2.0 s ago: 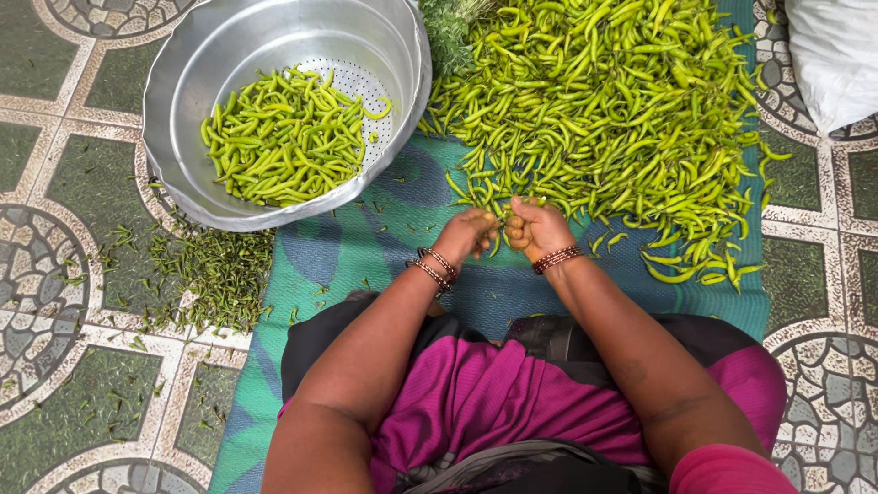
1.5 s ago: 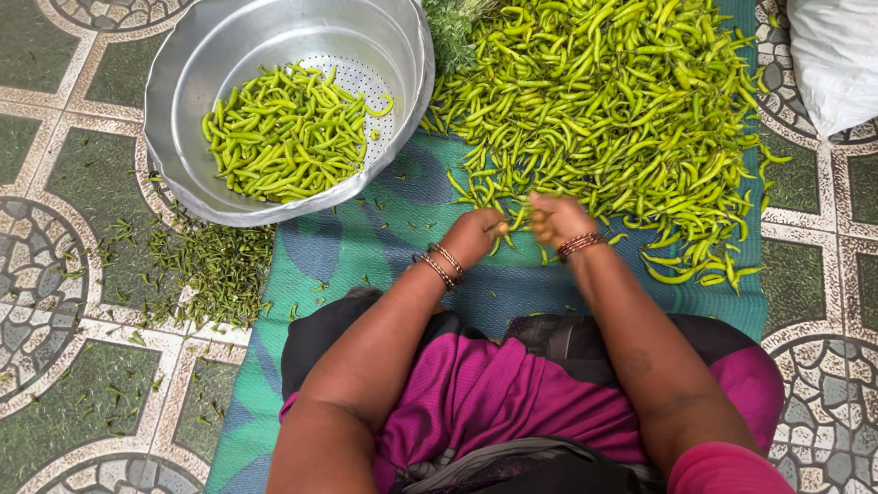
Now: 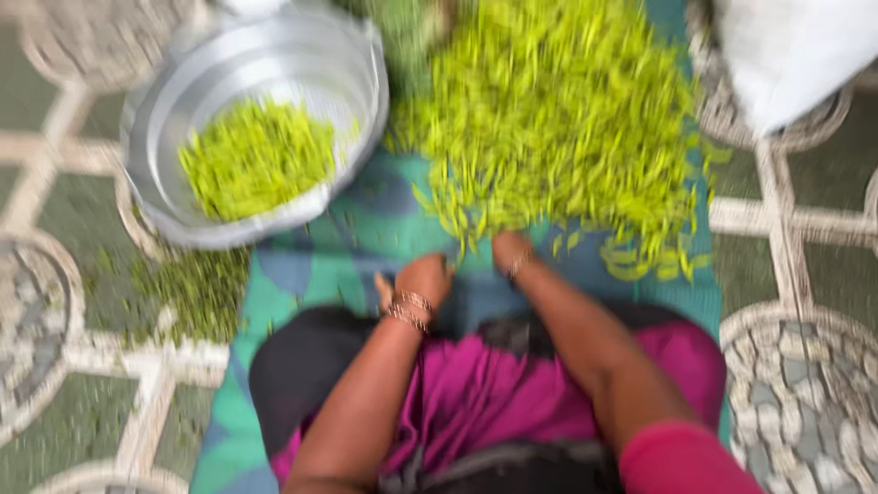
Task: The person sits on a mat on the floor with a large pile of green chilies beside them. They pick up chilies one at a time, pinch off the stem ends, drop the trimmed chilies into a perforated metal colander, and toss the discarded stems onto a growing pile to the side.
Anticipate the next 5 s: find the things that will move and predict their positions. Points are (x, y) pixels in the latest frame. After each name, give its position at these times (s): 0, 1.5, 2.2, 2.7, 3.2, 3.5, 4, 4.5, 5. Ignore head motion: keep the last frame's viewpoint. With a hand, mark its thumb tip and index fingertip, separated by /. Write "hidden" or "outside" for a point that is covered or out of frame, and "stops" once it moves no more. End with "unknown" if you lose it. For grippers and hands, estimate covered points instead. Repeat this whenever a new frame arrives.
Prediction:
handful of green chilies: hidden hidden (446, 257) (407, 223) (410, 237) (423, 244) (436, 248) (439, 229) (436, 245)
left hand: (456, 266)/(446, 258) (419, 221)/(423, 220) (454, 238)/(451, 256) (407, 207)/(416, 221) (407, 208)/(414, 222) (430, 224)/(431, 232) (445, 238)/(440, 252) (440, 225)/(437, 238) (444, 232)/(444, 239)
right hand: (495, 242)/(496, 239) (535, 249)/(535, 247) (448, 268)/(458, 265) (527, 248)/(534, 251) (473, 237)/(476, 235) (479, 251)/(481, 246) (445, 263)/(455, 265) (456, 253)/(467, 258) (503, 224)/(509, 222)

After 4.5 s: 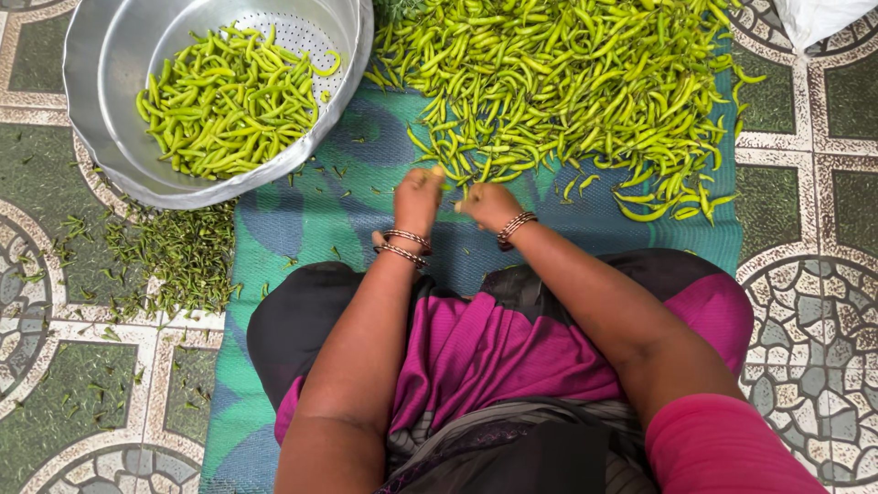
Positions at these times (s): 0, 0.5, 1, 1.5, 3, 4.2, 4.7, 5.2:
handful of green chilies: (438, 174) (434, 192) (430, 184) (403, 179) (443, 178) (466, 197) (455, 184) (450, 177)
left hand: (438, 170)/(435, 184) (443, 178)/(443, 185) (447, 182)/(431, 195) (412, 166)/(409, 177) (458, 185)/(451, 182) (480, 183)/(475, 195) (471, 189)/(460, 185) (458, 187)/(443, 181)
right hand: (457, 199)/(468, 204) (506, 166)/(512, 162) (444, 201)/(449, 213) (487, 168)/(489, 171) (484, 169)/(486, 174) (470, 161)/(469, 155) (485, 166)/(484, 167) (498, 173)/(502, 178)

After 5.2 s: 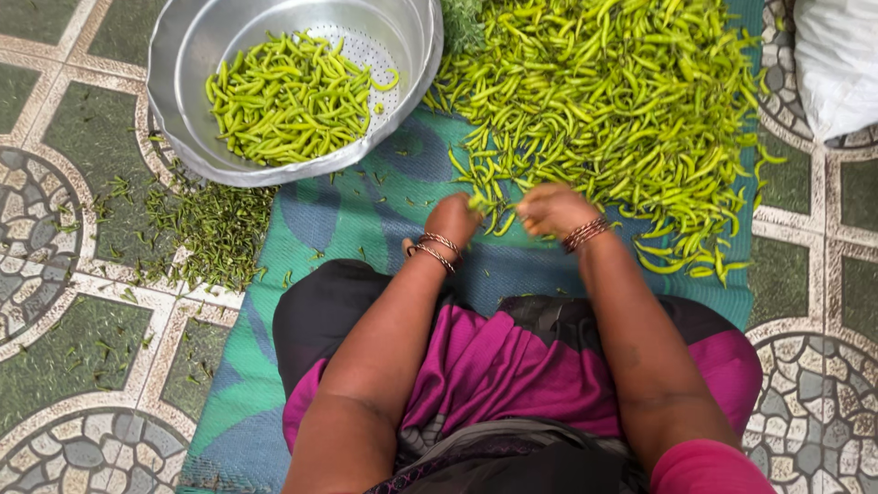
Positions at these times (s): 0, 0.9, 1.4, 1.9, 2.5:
left hand: (482, 213)/(468, 206) (429, 141)/(430, 138) (517, 226)/(509, 223) (476, 191)/(476, 188) (515, 236)/(508, 220)
right hand: (522, 206)/(525, 212) (531, 234)/(537, 223) (516, 198)/(520, 204) (533, 210)/(531, 211) (509, 205)/(516, 207)

